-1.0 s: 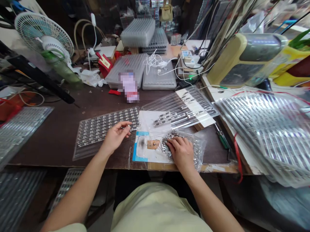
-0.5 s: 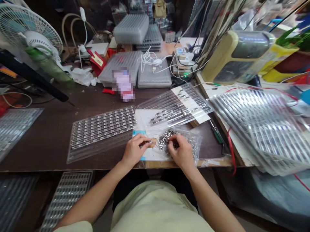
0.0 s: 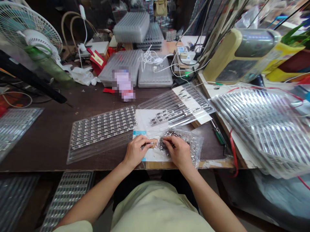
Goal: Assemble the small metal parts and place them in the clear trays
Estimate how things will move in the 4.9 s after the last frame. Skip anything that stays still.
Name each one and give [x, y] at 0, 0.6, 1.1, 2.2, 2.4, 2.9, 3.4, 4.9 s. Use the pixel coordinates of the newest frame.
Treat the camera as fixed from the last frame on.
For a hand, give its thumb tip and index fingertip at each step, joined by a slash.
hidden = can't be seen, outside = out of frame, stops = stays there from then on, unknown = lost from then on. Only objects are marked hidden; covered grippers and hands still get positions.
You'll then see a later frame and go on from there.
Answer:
small metal clasp: [152, 142] [151, 139] [157, 143] [135, 126] [134, 125] hidden hidden hidden
small metal clasp: hidden hidden hidden hidden hidden hidden [135, 141] [143, 137]
left hand: [151, 143]/[152, 142] [152, 141]/[153, 138] [157, 144]/[159, 142] [133, 127]/[136, 126] [132, 126]/[136, 125] [150, 118]/[150, 118] [136, 144]/[135, 141] [143, 137]/[143, 135]
right hand: [164, 140]/[163, 140] [163, 141]/[163, 137] [168, 140]/[166, 138] [152, 142]/[152, 142] [152, 143]/[151, 142] [150, 143]/[152, 143] [153, 142]/[153, 138] [150, 142]/[150, 142]

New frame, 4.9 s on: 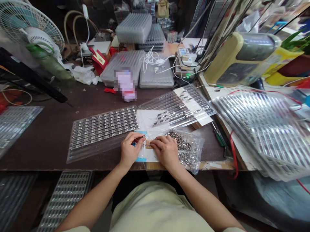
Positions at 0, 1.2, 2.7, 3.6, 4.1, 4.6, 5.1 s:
small metal clasp: [144, 138] [158, 143] hidden hidden hidden hidden hidden
small metal clasp: hidden hidden [144, 138] [153, 143] [147, 139] [151, 138] [158, 143]
left hand: [144, 137]/[144, 136] [159, 144]/[160, 143] [144, 140]/[145, 136] [153, 145]/[155, 143] [147, 140]/[148, 138] [153, 139]/[154, 137] [158, 144]/[159, 143]
right hand: [151, 143]/[151, 142] [172, 140]/[168, 137] [168, 141]/[169, 141] [165, 141]/[163, 141] [151, 143]/[150, 142] [170, 141]/[168, 140] [173, 141]/[169, 139]

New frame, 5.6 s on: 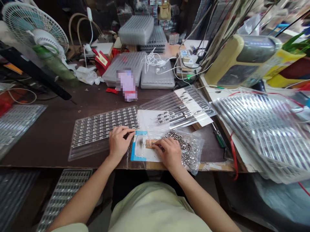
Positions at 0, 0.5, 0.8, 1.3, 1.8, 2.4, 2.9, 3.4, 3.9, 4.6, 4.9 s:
small metal clasp: hidden hidden [160, 118] [141, 138] [152, 143] [147, 139] [148, 138] [158, 143] [149, 136] hidden hidden
small metal clasp: hidden hidden hidden hidden hidden hidden hidden hidden hidden [160, 121] [144, 123]
left hand: [135, 132]/[135, 131] [147, 125]/[148, 125] [160, 118]/[158, 118] [142, 141]/[142, 136] [152, 145]/[153, 142] [149, 141]/[150, 139] [148, 139]/[149, 138] [158, 144]/[160, 142] [150, 137]/[151, 136] [161, 122]/[160, 121] [143, 126]/[145, 122]
right hand: [154, 144]/[156, 146] [150, 144]/[149, 142] [151, 143]/[150, 142] [169, 144]/[171, 136] [174, 140]/[170, 137] [153, 143]/[155, 143] [166, 142]/[166, 140] [171, 142]/[168, 142] [159, 142]/[159, 141] [151, 143]/[150, 141] [163, 144]/[164, 137]

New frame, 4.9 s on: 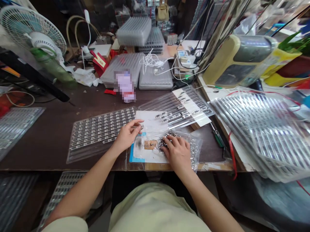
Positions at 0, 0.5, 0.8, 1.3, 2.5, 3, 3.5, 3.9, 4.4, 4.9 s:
small metal clasp: [142, 124] [150, 143] [150, 144] [144, 140] [145, 136] [133, 128] hidden hidden hidden hidden
small metal clasp: hidden hidden hidden hidden hidden hidden [148, 120] [147, 142] [150, 144] [144, 140]
left hand: [141, 127]/[143, 123] [150, 145]/[152, 142] [150, 145]/[152, 143] [145, 140]/[146, 139] [146, 137]/[148, 135] [133, 128]/[134, 128] [147, 120]/[149, 117] [147, 144]/[148, 142] [150, 145]/[152, 143] [145, 140]/[146, 139]
right hand: [161, 144]/[162, 138] [169, 141]/[166, 138] [168, 141]/[163, 139] [149, 144]/[148, 143] [160, 143]/[157, 143] [149, 144]/[148, 144] [162, 146]/[162, 143] [167, 143]/[164, 141] [166, 143]/[162, 141] [150, 143]/[148, 142]

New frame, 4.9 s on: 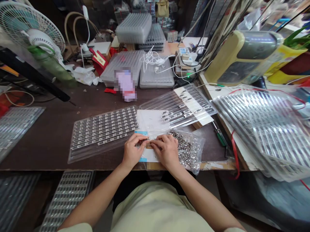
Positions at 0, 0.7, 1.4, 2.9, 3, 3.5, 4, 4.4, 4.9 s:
small metal clasp: [147, 140] [159, 143] [147, 134] hidden hidden hidden hidden hidden hidden
small metal clasp: hidden hidden hidden hidden hidden hidden [139, 126] [140, 144] [151, 145]
left hand: [147, 140]/[148, 139] [159, 144]/[160, 142] [148, 136]/[149, 134] [153, 116]/[156, 110] [150, 117]/[155, 113] [144, 109]/[145, 108] [139, 126]/[141, 121] [140, 147]/[141, 144] [150, 146]/[152, 142]
right hand: [152, 143]/[151, 142] [166, 143]/[166, 143] [165, 142]/[161, 140] [178, 104]/[178, 95] [192, 104]/[191, 97] [178, 120]/[175, 115] [169, 122]/[169, 122] [167, 147]/[168, 141] [170, 143]/[169, 144]

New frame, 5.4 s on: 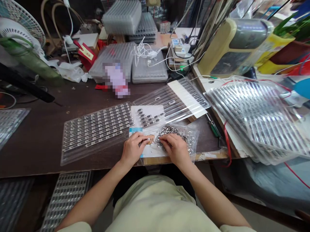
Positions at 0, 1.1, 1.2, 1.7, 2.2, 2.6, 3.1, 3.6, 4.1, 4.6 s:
small metal clasp: [148, 139] [154, 139] [154, 139] [129, 128] hidden hidden hidden hidden hidden hidden
small metal clasp: hidden hidden hidden hidden [146, 125] [142, 133] [148, 139] [148, 138] [144, 135] [154, 138]
left hand: [149, 140]/[150, 138] [153, 140]/[155, 137] [154, 140]/[155, 137] [128, 129]/[127, 128] [146, 125]/[145, 125] [141, 135]/[143, 133] [148, 140]/[150, 138] [148, 139]/[149, 138] [143, 135]/[144, 134] [153, 139]/[155, 137]
right hand: [161, 139]/[159, 140] [161, 136]/[161, 135] [162, 137]/[161, 136] [150, 140]/[153, 140] [148, 140]/[149, 134] [161, 138]/[162, 138] [162, 136]/[162, 138] [157, 136]/[158, 137] [147, 139]/[147, 138] [161, 137]/[162, 137]

